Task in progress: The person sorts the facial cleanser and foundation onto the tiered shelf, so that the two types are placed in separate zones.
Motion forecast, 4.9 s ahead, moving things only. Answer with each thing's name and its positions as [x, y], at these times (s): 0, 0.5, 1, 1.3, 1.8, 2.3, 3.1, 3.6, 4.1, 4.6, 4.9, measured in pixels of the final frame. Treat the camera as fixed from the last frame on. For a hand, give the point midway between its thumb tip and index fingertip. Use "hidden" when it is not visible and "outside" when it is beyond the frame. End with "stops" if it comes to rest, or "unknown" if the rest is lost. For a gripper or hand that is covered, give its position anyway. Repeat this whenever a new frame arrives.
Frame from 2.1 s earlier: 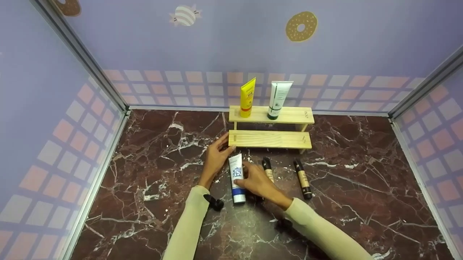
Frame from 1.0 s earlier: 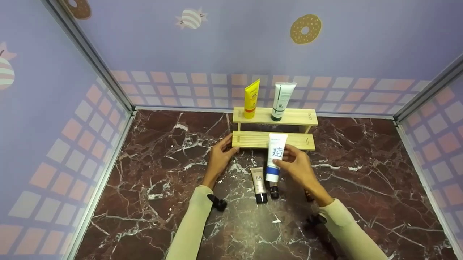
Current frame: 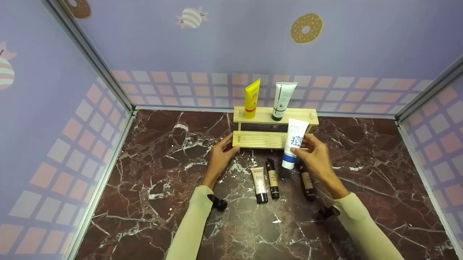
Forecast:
white cleanser tube with blue band: [294, 143] [302, 133] [307, 124] [309, 119] [312, 109] [312, 100] [307, 100] stops
right hand: [292, 140] [300, 131] [306, 124] [307, 118] [310, 108] [309, 101] [306, 101] [306, 101] [308, 106] [313, 123] [313, 131]

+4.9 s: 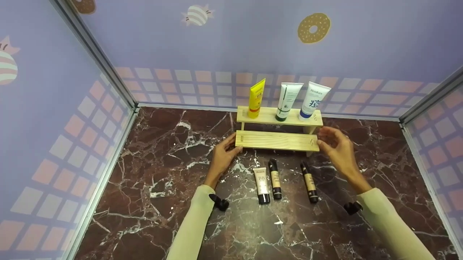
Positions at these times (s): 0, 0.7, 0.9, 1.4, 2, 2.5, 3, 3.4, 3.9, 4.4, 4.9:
right hand: [317, 132] [316, 146] [315, 150] [312, 161] [308, 171] [306, 171] [304, 173] [303, 172] [304, 173] [306, 169] [306, 166]

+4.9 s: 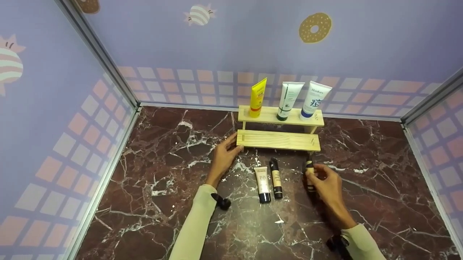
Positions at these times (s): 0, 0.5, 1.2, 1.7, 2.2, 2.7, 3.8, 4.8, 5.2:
slim black and beige foundation tube: [310, 176] [310, 168] [308, 154] [306, 148] [301, 142] [293, 137] [278, 131] [257, 128] [255, 128]
right hand: [307, 166] [308, 161] [307, 150] [305, 144] [299, 139] [291, 134] [275, 127] [254, 125] [251, 125]

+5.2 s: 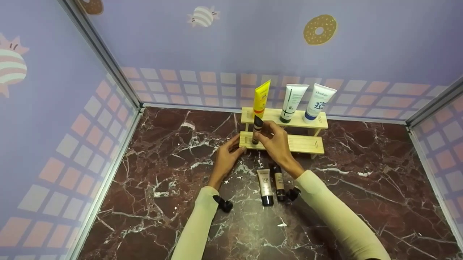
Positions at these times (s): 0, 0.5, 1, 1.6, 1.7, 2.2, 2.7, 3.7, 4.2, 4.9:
right hand: [254, 127] [253, 128] [263, 131] [279, 138] [281, 140] [283, 152] [282, 164] [278, 171] [277, 172] [275, 173]

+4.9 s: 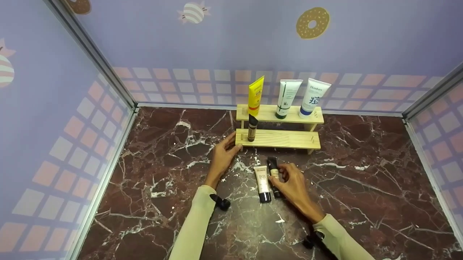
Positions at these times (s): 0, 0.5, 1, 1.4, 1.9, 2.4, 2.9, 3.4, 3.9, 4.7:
slim black and beige foundation tube: [275, 177] [276, 174] [281, 170] [291, 165] [298, 162] [299, 159] [298, 154] [295, 148] [291, 141] [284, 134]
right hand: [272, 170] [272, 171] [277, 168] [286, 164] [293, 159] [293, 156] [293, 151] [290, 145] [286, 140] [279, 132]

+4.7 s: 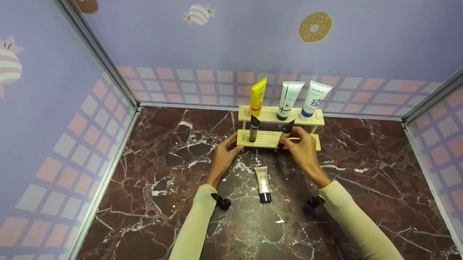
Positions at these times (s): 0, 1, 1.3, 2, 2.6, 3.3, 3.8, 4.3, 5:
slim black and beige foundation tube: [285, 135] [279, 128] stops
right hand: [280, 133] [274, 127] [275, 127] [284, 134] [285, 144] [279, 157] [272, 169] [266, 176] [261, 178]

